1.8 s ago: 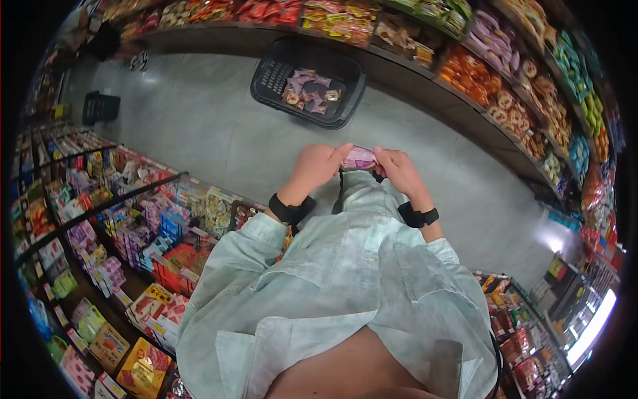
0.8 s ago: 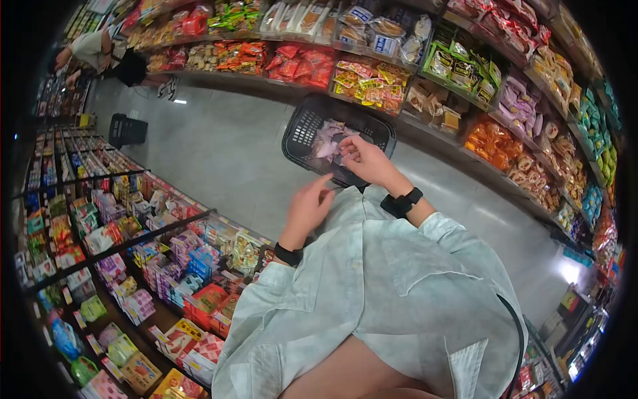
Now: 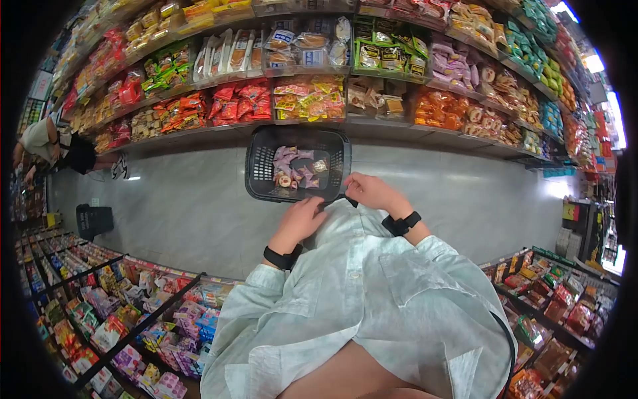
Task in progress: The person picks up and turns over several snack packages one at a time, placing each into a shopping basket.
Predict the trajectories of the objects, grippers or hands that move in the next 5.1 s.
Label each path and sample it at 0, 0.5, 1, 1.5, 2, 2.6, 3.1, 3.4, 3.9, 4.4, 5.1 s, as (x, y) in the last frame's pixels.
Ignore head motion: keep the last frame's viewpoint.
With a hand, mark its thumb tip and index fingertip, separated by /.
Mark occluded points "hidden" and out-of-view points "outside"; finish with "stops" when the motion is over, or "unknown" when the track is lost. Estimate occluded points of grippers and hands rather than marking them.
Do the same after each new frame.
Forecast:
small pink snack packet: hidden hidden hidden hidden (460, 62) (487, 85) (511, 141) (512, 155) (475, 172) (406, 244) (317, 186)
left hand: (324, 215)/(321, 202) (320, 246)/(315, 237) (412, 220)/(411, 212) (453, 193)/(448, 187) (458, 72)/(462, 66) (485, 90)/(489, 80) (517, 152)/(514, 142) (519, 167)/(517, 159) (475, 172)/(468, 175) (392, 248)/(389, 253) (332, 205)/(330, 211)
right hand: (349, 192)/(349, 186) (361, 236)/(360, 227) (449, 204)/(446, 197) (472, 195)/(469, 190) (481, 160)/(479, 159) (496, 118)/(493, 115) (507, 143)/(506, 135) (505, 153)/(504, 145) (484, 187)/(482, 179) (419, 233)/(428, 237) (335, 186)/(336, 183)

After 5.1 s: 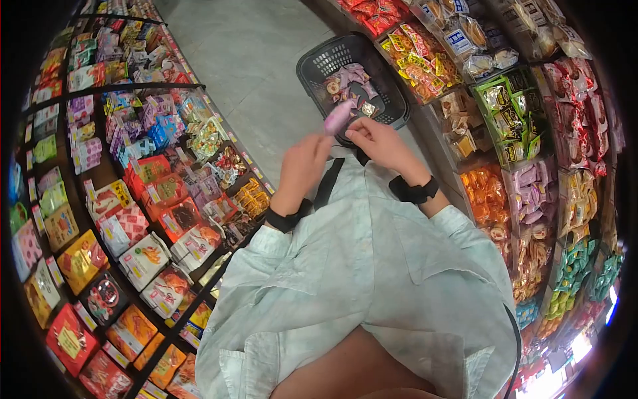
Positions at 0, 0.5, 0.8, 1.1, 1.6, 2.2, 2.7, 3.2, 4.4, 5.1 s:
green and black snack sachet: hidden hidden hidden hidden hidden hidden (534, 148) (540, 173) (457, 286) (278, 226)
left hand: (330, 142)/(324, 145) (326, 115)/(325, 104) (294, 127)/(295, 117) (300, 140)/(304, 129) (359, 237)/(362, 225) (445, 262)/(444, 256) (531, 155)/(529, 137) (538, 175)/(535, 169) (455, 287)/(460, 284) (267, 221)/(268, 217)
right hand: (350, 134)/(354, 133) (365, 126)/(366, 128) (371, 142)/(365, 139) (359, 187)/(358, 186) (406, 256)/(405, 255) (401, 287)/(401, 289) (474, 285)/(477, 285) (520, 262)/(522, 258) (458, 290)/(460, 281) (277, 232)/(282, 228)

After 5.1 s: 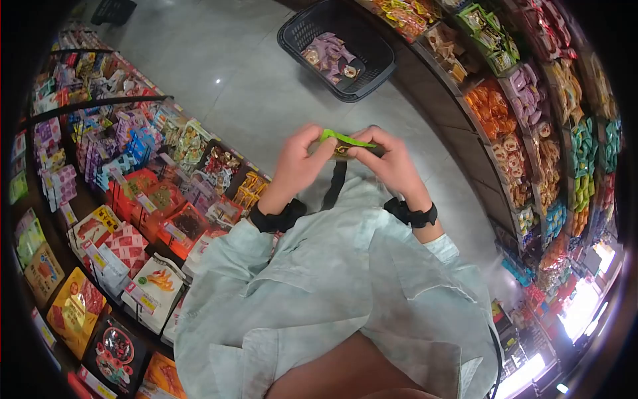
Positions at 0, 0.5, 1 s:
green and black snack sachet: (349, 144) (316, 87) (336, 7)
left hand: (331, 143)/(328, 141) (310, 98)/(307, 91) (330, 27)/(330, 12)
right hand: (352, 148)/(355, 143) (327, 73)/(328, 68) (333, 10)/(328, 13)

